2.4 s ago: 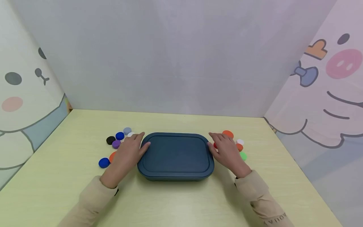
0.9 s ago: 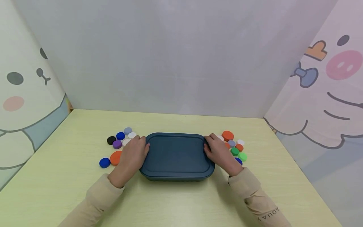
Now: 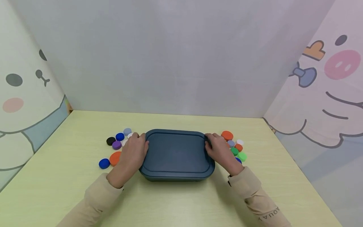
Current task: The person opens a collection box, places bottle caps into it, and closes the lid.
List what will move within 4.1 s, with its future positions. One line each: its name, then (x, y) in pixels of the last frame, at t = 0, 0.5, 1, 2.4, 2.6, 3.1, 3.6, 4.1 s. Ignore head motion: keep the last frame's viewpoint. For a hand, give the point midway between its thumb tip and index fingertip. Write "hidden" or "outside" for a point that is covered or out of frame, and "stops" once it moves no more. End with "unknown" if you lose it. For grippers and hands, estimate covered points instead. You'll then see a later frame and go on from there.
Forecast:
dark blue box lid: (177, 153) (177, 145) (178, 128) (177, 116) (177, 118) (177, 122) (176, 124) (175, 125)
left hand: (145, 142) (146, 132) (146, 111) (151, 111) (151, 114) (152, 122) (150, 129) (149, 135)
right hand: (206, 140) (208, 131) (211, 115) (207, 112) (205, 116) (203, 124) (202, 130) (201, 135)

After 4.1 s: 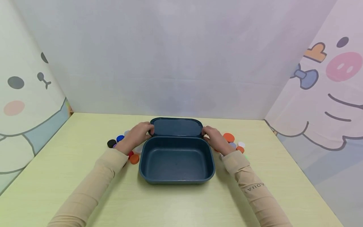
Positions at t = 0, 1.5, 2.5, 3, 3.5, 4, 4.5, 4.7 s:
left hand: (150, 137) (148, 139) (148, 139) (148, 144) stops
right hand: (203, 137) (204, 140) (219, 145) (220, 148) (220, 148) (219, 149) (219, 146) (220, 145)

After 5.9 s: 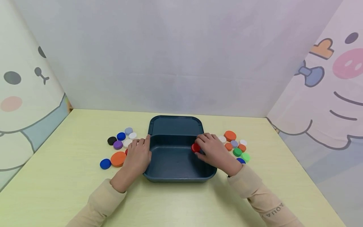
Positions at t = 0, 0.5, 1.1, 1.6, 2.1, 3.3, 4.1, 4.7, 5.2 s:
red bottle cap: (196, 148) (192, 153) stops
right hand: (196, 150) (191, 156) (191, 157) (196, 148) (212, 138) (224, 140) (224, 141) (224, 139) (220, 137)

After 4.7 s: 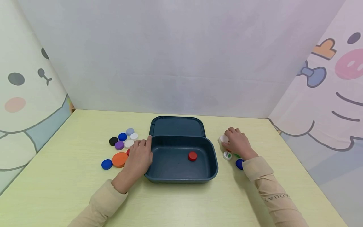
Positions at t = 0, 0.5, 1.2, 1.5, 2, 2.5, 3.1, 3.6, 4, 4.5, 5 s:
plain white bottle cap: (224, 139) (219, 136) (205, 142) (201, 150) (197, 160) (198, 164) stops
right hand: (226, 140) (221, 138) (206, 145) (202, 152) (197, 162) (197, 167) (198, 167) (199, 159) (208, 147) (223, 145) (229, 154)

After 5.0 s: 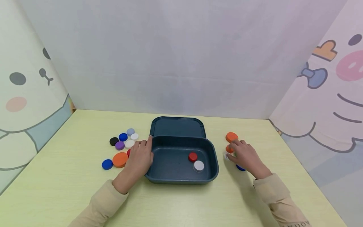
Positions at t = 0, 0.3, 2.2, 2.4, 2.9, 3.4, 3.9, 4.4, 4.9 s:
white bottle cap with green logo: (226, 156) (227, 156) (215, 146) (211, 148) (204, 153) (203, 154) stops
right hand: (230, 155) (231, 159) (218, 149) (213, 151) (205, 156) (204, 158) (203, 159) (202, 160) (203, 156)

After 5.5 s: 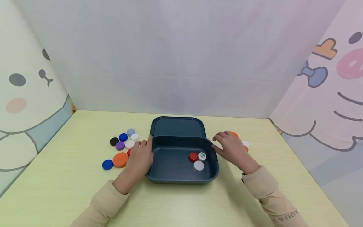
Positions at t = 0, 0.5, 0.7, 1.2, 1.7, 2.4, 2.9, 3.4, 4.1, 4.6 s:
small orange bottle cap: (230, 147) (230, 147) (230, 147) (230, 147) (230, 147) (228, 145) (222, 142) (208, 145) (192, 159) (189, 164)
right hand: (215, 146) (227, 147) (231, 147) (234, 150) (233, 150) (231, 148) (224, 145) (210, 149) (193, 162) (190, 167)

